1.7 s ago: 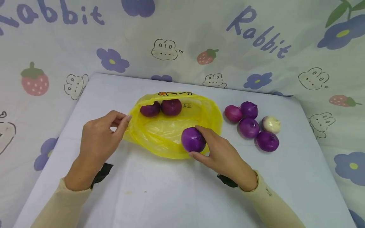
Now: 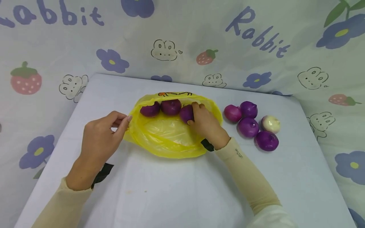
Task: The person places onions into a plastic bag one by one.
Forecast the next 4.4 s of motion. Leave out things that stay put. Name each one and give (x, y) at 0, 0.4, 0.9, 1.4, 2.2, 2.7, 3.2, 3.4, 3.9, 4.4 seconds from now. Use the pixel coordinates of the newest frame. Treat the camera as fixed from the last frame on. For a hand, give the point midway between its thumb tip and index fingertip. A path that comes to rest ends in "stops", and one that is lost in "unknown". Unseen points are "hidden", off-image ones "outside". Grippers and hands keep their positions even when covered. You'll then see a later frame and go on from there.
purple onion: (189, 114) (190, 111) (189, 107) stops
right hand: (184, 113) (187, 111) (189, 108) (187, 116) (181, 124) (179, 129) (185, 137) (188, 138) (196, 145) (204, 147)

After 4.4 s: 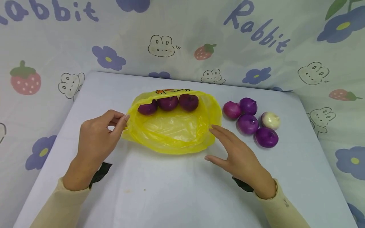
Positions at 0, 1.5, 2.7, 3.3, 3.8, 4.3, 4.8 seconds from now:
left hand: (119, 119) (118, 120) (119, 120) (121, 125) stops
right hand: (202, 145) (228, 146) (256, 136) (263, 136) stops

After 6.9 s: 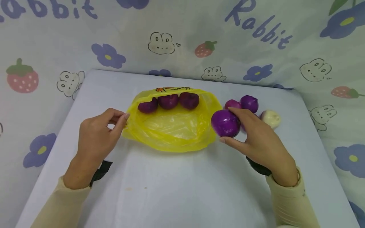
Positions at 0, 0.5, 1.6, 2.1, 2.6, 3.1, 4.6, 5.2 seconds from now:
purple onion: (226, 124) (196, 124) (158, 122) (152, 123) stops
right hand: (219, 126) (189, 126) (152, 123) (145, 123) (147, 123) (149, 123) (175, 140) (189, 143)

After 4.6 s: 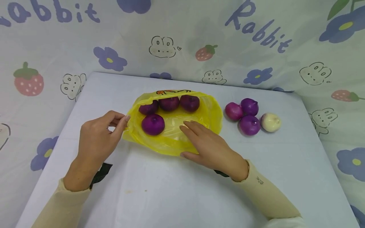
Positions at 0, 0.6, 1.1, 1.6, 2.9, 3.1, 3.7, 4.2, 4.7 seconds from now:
right hand: (175, 142) (190, 145) (202, 145) (216, 141) (244, 125) (245, 125) (245, 125) (245, 126) (241, 127)

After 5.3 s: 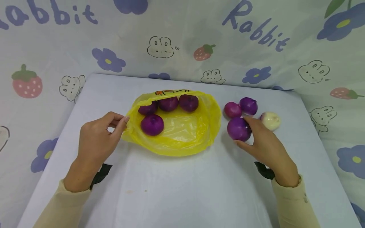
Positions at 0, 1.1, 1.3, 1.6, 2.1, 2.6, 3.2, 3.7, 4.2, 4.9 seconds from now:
purple onion: (240, 129) (202, 128) (195, 125) (184, 123) (174, 124) (173, 121) stops
right hand: (234, 131) (197, 131) (190, 128) (178, 124) (167, 124) (168, 121) (167, 121) (169, 122) (171, 123) (191, 134)

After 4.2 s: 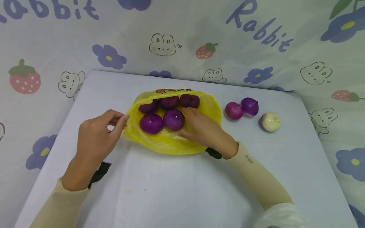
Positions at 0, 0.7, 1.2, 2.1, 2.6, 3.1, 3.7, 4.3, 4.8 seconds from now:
white peeled onion: (271, 122) (271, 122) (271, 122) (271, 122) (269, 120) (269, 120) (268, 120) (269, 122) (259, 124)
right hand: (173, 122) (192, 134) (219, 123) (261, 116) (265, 117) (266, 118) (265, 119) (266, 121) (255, 124)

